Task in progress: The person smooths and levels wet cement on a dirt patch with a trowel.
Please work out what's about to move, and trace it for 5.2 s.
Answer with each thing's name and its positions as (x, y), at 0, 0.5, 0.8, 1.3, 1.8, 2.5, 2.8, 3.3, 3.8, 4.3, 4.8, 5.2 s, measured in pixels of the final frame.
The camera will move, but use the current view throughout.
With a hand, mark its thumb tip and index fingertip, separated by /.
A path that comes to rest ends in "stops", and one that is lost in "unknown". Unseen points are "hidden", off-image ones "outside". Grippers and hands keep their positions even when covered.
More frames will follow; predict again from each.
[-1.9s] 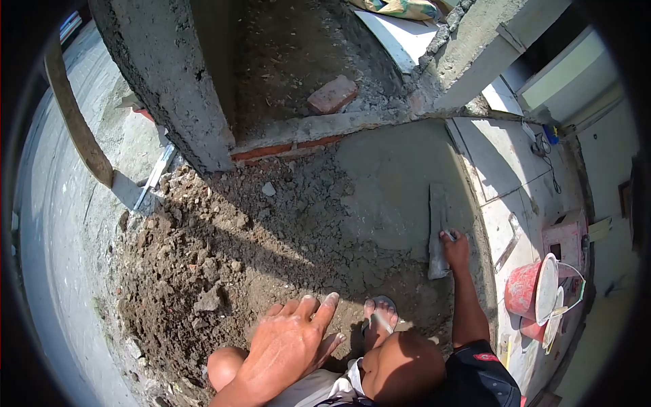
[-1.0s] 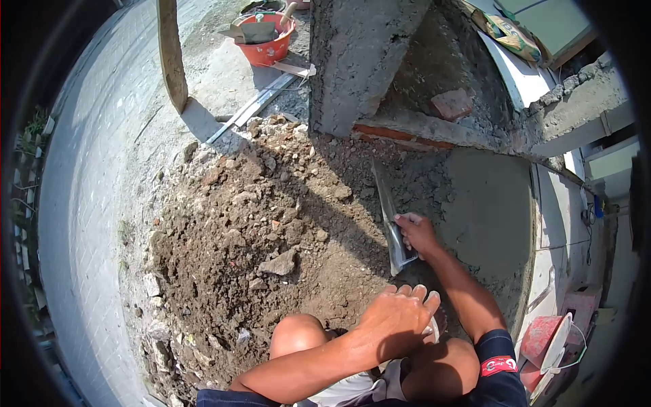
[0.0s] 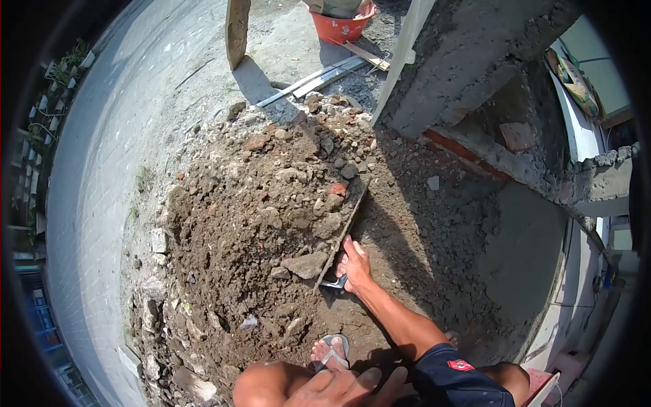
rectangular metal trowel: (342, 236) (292, 190) (329, 232) (486, 287) (485, 403) hidden hidden hidden (472, 399) (442, 392) outside outside
right hand: (347, 235)/(347, 250) (294, 189)/(303, 204) (333, 234)/(332, 246) (488, 300)/(494, 289) outside (573, 303)/(570, 299) (574, 286)/(572, 282) (548, 326)/(546, 323) outside (433, 397)/(429, 401) outside outside

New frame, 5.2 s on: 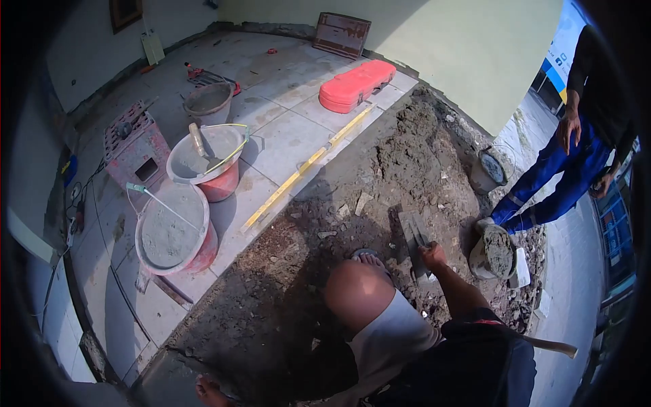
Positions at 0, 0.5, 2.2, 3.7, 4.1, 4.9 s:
rectangular metal trowel: (418, 245) (439, 172) hidden (444, 152) (413, 176) (426, 203)
left hand: (199, 375)/(205, 377) (251, 331)/(253, 335) (293, 365)/(279, 362) (321, 282)/(316, 284) (341, 257)/(337, 261) (308, 329)/(299, 327)
right hand: (420, 244)/(429, 247) (433, 176)/(440, 182) (378, 221)/(370, 200) (438, 151)/(445, 156) (410, 164)/(412, 165) (424, 186)/(425, 184)

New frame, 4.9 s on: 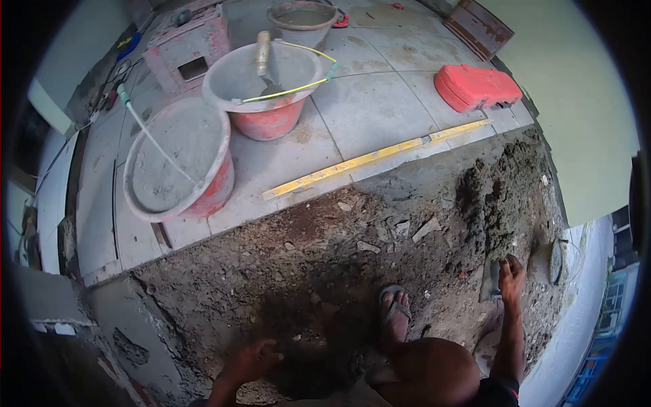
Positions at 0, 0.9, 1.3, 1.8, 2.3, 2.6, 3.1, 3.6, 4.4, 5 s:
rectangular metal trowel: (492, 279) (126, 334) (122, 330) (107, 317) (110, 335) (128, 343) (127, 359) (110, 318) (142, 354) (105, 330)
left hand: (281, 358)/(273, 344) (220, 396)/(221, 390) (199, 384)/(201, 383) outside (181, 395)/(176, 390) outside/(171, 404) outside outside outside outside
right hand: (503, 260)/(504, 255) (126, 340)/(123, 322) (128, 331)/(122, 317) (105, 314)/(103, 304) (116, 338)/(112, 328) (124, 343)/(121, 332) (125, 357)/(124, 348) (108, 320)/(107, 312) (141, 351)/(138, 344) (109, 331)/(109, 324)

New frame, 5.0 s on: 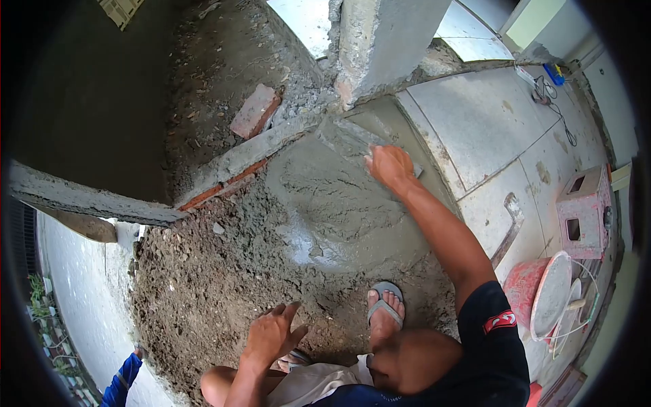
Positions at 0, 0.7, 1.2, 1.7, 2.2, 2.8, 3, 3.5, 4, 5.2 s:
rectangular metal trowel: (366, 149) (356, 142) (340, 214) (393, 209) (350, 234) (382, 196) (345, 226) (374, 235) (354, 159) (407, 163)
left hand: (305, 330)/(294, 305) (297, 338)/(281, 312) (301, 333)/(286, 306) (288, 348)/(272, 321) (294, 350)/(279, 320) (295, 361)/(282, 330) (294, 358)/(279, 326) (290, 360)/(274, 327) (303, 348)/(286, 320) (304, 350)/(288, 317)
right hand: (371, 160)/(378, 158) (357, 135)/(365, 128) (356, 221)/(361, 206) (389, 214)/(397, 206) (358, 248)/(364, 236) (381, 198)/(390, 189) (355, 233)/(359, 219) (389, 248)/(392, 235) (357, 156)/(362, 148) (411, 164)/(418, 156)

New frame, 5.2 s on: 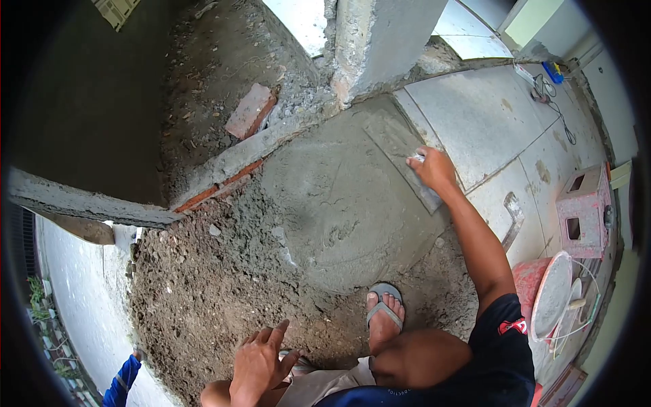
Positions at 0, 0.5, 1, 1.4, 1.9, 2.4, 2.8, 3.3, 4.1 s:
rectangular metal trowel: (405, 163) (378, 157) (340, 186) (386, 157) (302, 210) (416, 196) (362, 230) (422, 231) (340, 253)
left hand: (301, 354)/(284, 321) (306, 357)/(290, 327) (302, 365)/(293, 336) (308, 360)/(290, 329) (319, 385)/(306, 350) (283, 395)/(273, 364) (287, 398)/(283, 364) (280, 394)/(272, 361) (299, 377)/(288, 341)
right hand: (409, 163)/(417, 156) (375, 155)/(385, 152) (340, 186)/(348, 184) (384, 160)/(393, 163) (306, 213)/(314, 211) (413, 198)/(423, 196) (372, 246)/(380, 241) (419, 240)/(426, 234) (361, 259)/(364, 245)

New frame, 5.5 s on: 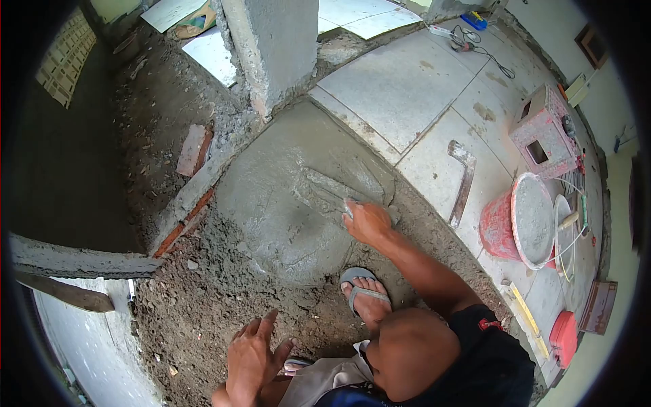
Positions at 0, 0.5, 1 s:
rectangular metal trowel: (341, 199) (382, 198) (273, 155)
right hand: (350, 215)/(353, 201) (387, 204)/(392, 194) (281, 153)/(281, 145)

